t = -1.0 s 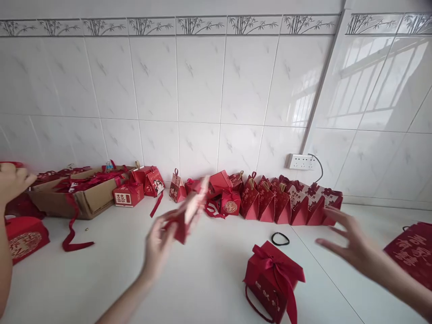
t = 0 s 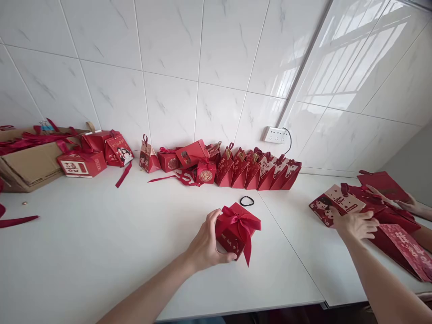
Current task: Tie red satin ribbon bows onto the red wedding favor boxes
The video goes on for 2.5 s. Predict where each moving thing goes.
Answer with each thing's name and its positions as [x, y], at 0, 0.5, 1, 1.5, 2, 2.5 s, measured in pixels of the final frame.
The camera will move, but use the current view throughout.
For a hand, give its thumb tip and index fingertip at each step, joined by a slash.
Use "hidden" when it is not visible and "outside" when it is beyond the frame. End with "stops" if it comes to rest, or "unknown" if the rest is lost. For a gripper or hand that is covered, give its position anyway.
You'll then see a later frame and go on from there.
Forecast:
red gift box with satin bow: [236, 230] [233, 231] [212, 207] [214, 209] stops
red favor box with cartoon couple: [321, 193] [334, 206] stops
red tapered favor box with gold lettering: [224, 171] [224, 171] [224, 171] [224, 171] [228, 167] [253, 169]
left hand: [233, 254]/[219, 210] [214, 201]/[218, 204] [197, 195]/[199, 190] [206, 200]/[204, 194] stops

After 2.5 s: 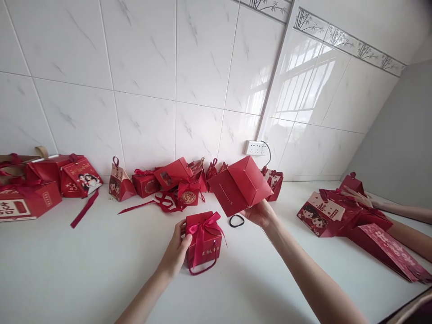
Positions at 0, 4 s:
red tapered favor box with gold lettering: [240, 186] [214, 239]
left hand: [192, 229]/[191, 220] [207, 238]/[209, 232]
right hand: [244, 192]/[243, 190] [344, 248]/[318, 238]

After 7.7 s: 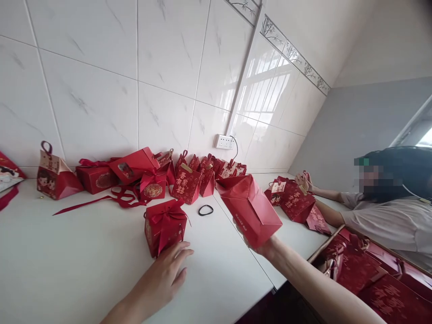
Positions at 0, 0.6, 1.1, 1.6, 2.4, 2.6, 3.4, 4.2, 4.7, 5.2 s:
red favor box with cream illustrated flap: [250, 209] [241, 172] [221, 177] [229, 183] [260, 204] [266, 206] [233, 195] [278, 205] [293, 208] [293, 208]
red favor box with cream illustrated flap: [235, 170] [235, 170] [235, 170] [235, 170] [235, 170] [235, 170] [235, 170] [235, 170] [233, 177] [233, 181]
right hand: [248, 207]/[244, 211] [254, 177]/[251, 175] [222, 176]/[225, 176] unknown

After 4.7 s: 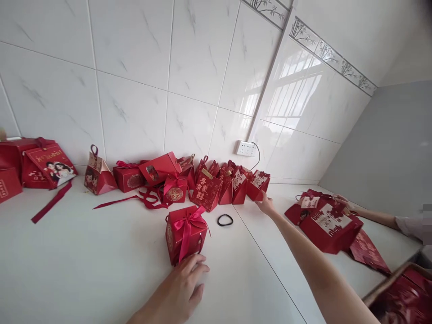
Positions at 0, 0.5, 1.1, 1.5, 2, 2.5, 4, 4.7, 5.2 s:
red gift box with satin bow: [186, 234] [186, 234] [186, 234] [186, 234] [186, 234] [186, 234] [183, 236] [180, 241] [183, 238]
red favor box with cream illustrated flap: [257, 185] [267, 194] hidden hidden [298, 220] [309, 222] stops
left hand: [197, 284]/[210, 274] [196, 273]/[206, 271] [196, 276]/[206, 275] [197, 276]/[206, 275] [197, 277]/[206, 276] [196, 274]/[206, 267] [166, 233]/[159, 248] [159, 237]/[149, 254] [173, 232]/[160, 241]

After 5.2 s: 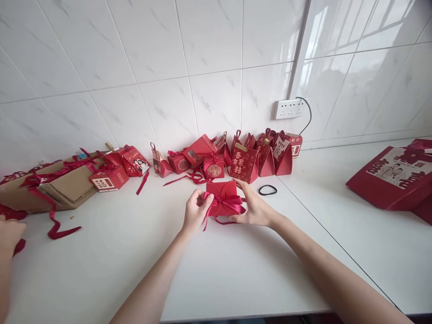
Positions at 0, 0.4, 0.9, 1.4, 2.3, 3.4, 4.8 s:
red gift box with satin bow: [223, 200] [228, 184] [234, 186] [227, 195] [221, 195] stops
left hand: [213, 195]/[205, 201] [206, 201]/[208, 186] [222, 224]/[219, 189] [231, 222]/[201, 180] [226, 215]/[202, 184] [208, 189]/[205, 192] [230, 217]/[235, 219]
right hand: [229, 217]/[230, 179] [249, 176]/[230, 182] [248, 181]/[229, 191] [233, 193]/[224, 209] [252, 176]/[246, 174] [235, 216]/[235, 177] [228, 222]/[235, 182]

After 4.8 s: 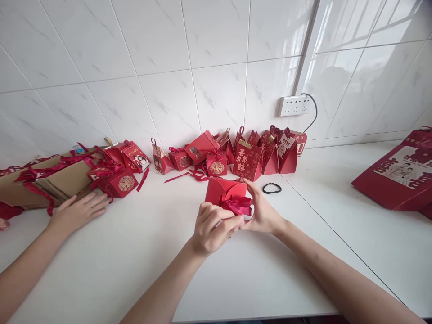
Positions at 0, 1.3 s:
left hand: [238, 217]/[244, 219] [218, 212]/[216, 191]
right hand: [234, 221]/[242, 180] [239, 213]/[253, 174]

